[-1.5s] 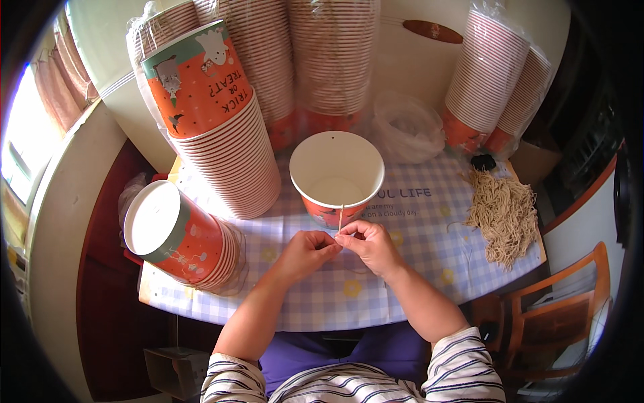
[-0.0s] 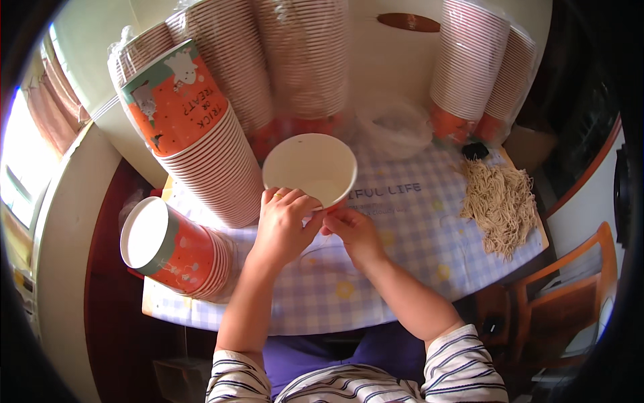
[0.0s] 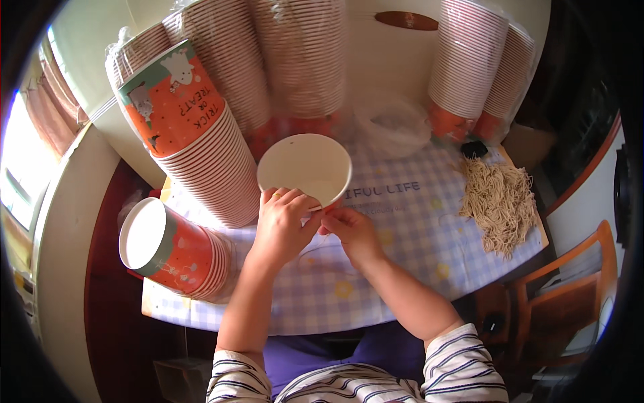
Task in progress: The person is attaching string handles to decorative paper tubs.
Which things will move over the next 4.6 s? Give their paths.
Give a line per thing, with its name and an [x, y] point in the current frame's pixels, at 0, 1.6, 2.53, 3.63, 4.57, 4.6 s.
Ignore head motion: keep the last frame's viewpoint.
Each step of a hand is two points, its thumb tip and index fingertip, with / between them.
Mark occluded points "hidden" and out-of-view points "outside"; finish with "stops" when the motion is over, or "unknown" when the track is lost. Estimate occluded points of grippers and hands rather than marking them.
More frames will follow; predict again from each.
beige twine handle string: [323, 211] [326, 225] [330, 241] [326, 242] [324, 237] [322, 237]
left hand: [320, 214]/[317, 207] [302, 220]/[310, 194] [276, 211]/[275, 202] [359, 275]/[363, 276] [343, 269]/[343, 270] [342, 269]/[343, 269]

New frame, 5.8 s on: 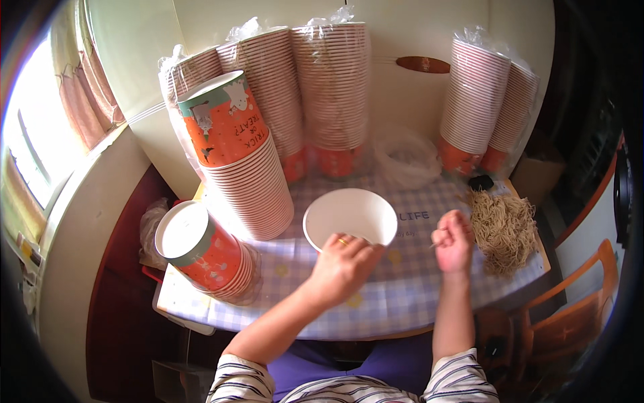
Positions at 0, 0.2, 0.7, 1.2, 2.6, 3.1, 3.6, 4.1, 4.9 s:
orange Halloween paper tub: [350, 224] [368, 235] [364, 239] stops
beige twine handle string: [431, 246] [470, 225] [340, 231] [328, 236] [338, 257] [338, 249] [324, 252] [324, 252] [361, 251]
left hand: [368, 261]/[379, 248] [393, 279]/[402, 258] [307, 232]/[308, 228] [318, 238]/[320, 234] [309, 256]/[313, 257] [299, 244]/[306, 247] [318, 258]/[323, 247] [312, 255]/[311, 251] [323, 277]/[319, 271]
right hand: [454, 216]/[450, 217] [527, 176]/[519, 171] [344, 227]/[347, 228] [335, 234]/[337, 234] [343, 285]/[349, 260] [348, 242]/[337, 235] [307, 245]/[306, 240] [333, 251]/[330, 248] [337, 291]/[342, 288]

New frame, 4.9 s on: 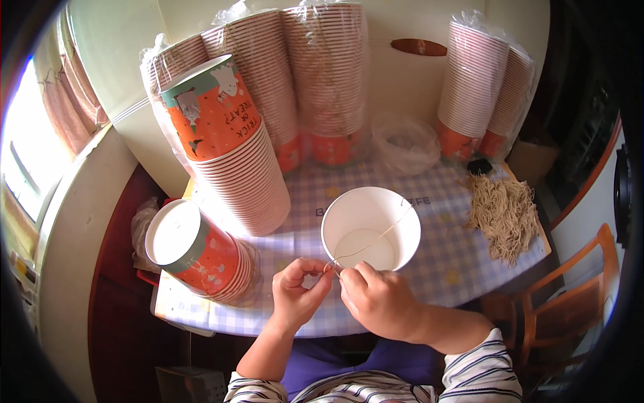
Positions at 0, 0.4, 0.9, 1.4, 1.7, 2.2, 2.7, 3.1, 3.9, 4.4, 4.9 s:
orange Halloween paper tub: [370, 231] [341, 221] [327, 217] [324, 216] [323, 217] [324, 217] [320, 215] stops
beige twine handle string: [368, 243] [337, 257] [322, 223] [323, 223] [326, 223] [332, 223] [324, 222] [317, 224] stops
left hand: [330, 273]/[325, 267] [333, 275]/[329, 269] [326, 274]/[321, 270] [330, 272]/[326, 268] [327, 274]/[326, 269] [326, 273]/[326, 269] [322, 275]/[322, 272] [316, 268]/[315, 262] [321, 263]/[322, 261] [320, 269]/[320, 263] [318, 263]/[316, 264]
right hand: [347, 288]/[352, 284] [353, 276]/[354, 269] [339, 271]/[336, 264] [344, 264]/[336, 263] [342, 266]/[334, 266] [341, 266]/[335, 266] [332, 264]/[321, 261] [334, 262]/[329, 264] [335, 259]/[337, 259] [334, 261]/[329, 262] [333, 260]/[330, 263]

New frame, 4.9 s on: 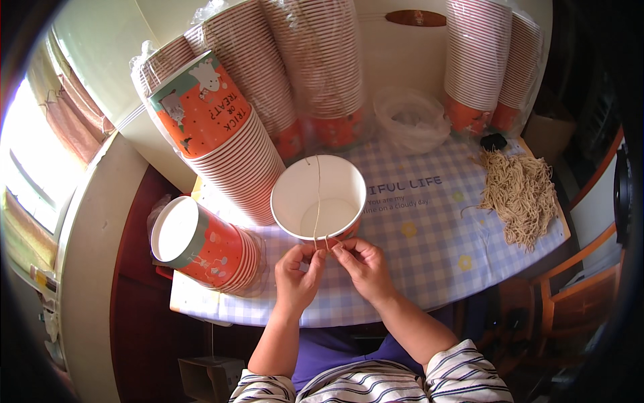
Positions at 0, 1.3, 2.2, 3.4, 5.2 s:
beige twine handle string: [318, 210] [311, 212] [297, 216] [299, 214] [300, 211]
left hand: [321, 252]/[320, 252] [318, 259]/[322, 265] [328, 265]/[323, 257] [336, 253]/[335, 246] [296, 250]/[287, 229]
right hand: [337, 248]/[334, 251] [327, 259]/[324, 258] [335, 241]/[330, 242] [339, 243]/[339, 242] [315, 206]/[289, 189]

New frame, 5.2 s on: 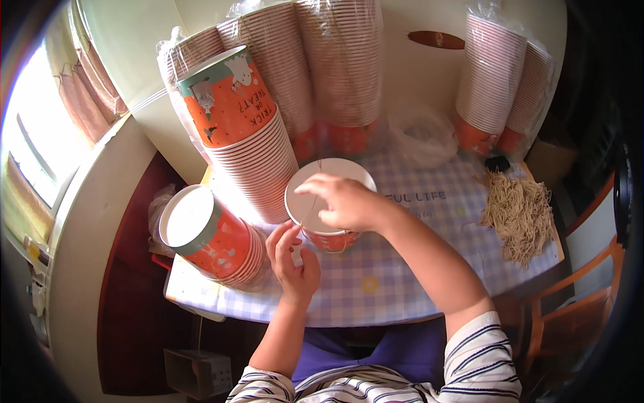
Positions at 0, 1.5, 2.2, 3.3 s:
orange Halloween paper tub: [330, 206] [345, 196] stops
beige twine handle string: [310, 212] [351, 227] stops
left hand: [303, 250]/[297, 228] [342, 235]/[356, 211] [347, 233]/[357, 216] [347, 235]/[360, 213]
right hand: [325, 208]/[301, 190] [359, 237]/[367, 234] [356, 240]/[360, 236] [357, 240]/[361, 237]

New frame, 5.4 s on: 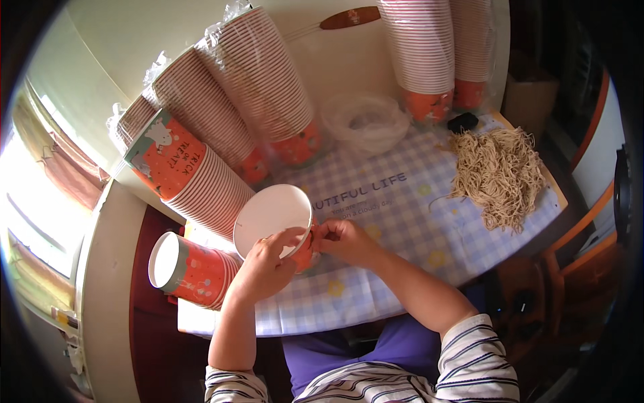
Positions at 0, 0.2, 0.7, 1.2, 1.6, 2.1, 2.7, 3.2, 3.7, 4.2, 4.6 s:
orange Halloween paper tub: [276, 228] [274, 226] [279, 216] [279, 216] [279, 215] [280, 214] [281, 215] [285, 201] [266, 216] [260, 218] [268, 210]
beige twine handle string: [310, 231] [309, 230] [304, 234] [285, 220] [289, 219] [293, 215] [292, 215] [276, 229] [259, 244] [241, 261] hidden
left hand: [294, 259]/[301, 228] [302, 244]/[299, 216] [301, 243]/[307, 225] [309, 235]/[309, 229] [312, 234]/[308, 233] [315, 227]/[307, 231] [308, 239]/[296, 228] [277, 240]/[273, 236] [264, 266]/[258, 259] [265, 265]/[256, 256] [258, 261]/[250, 253]
right hand: [312, 245]/[313, 241] [313, 236]/[315, 231] [312, 236]/[314, 233] [314, 237]/[318, 234] [313, 237]/[320, 234] [317, 236]/[320, 232] [321, 233]/[330, 222] [314, 255]/[321, 233] [304, 273]/[313, 222] [282, 266]/[318, 223] [323, 242]/[332, 230]

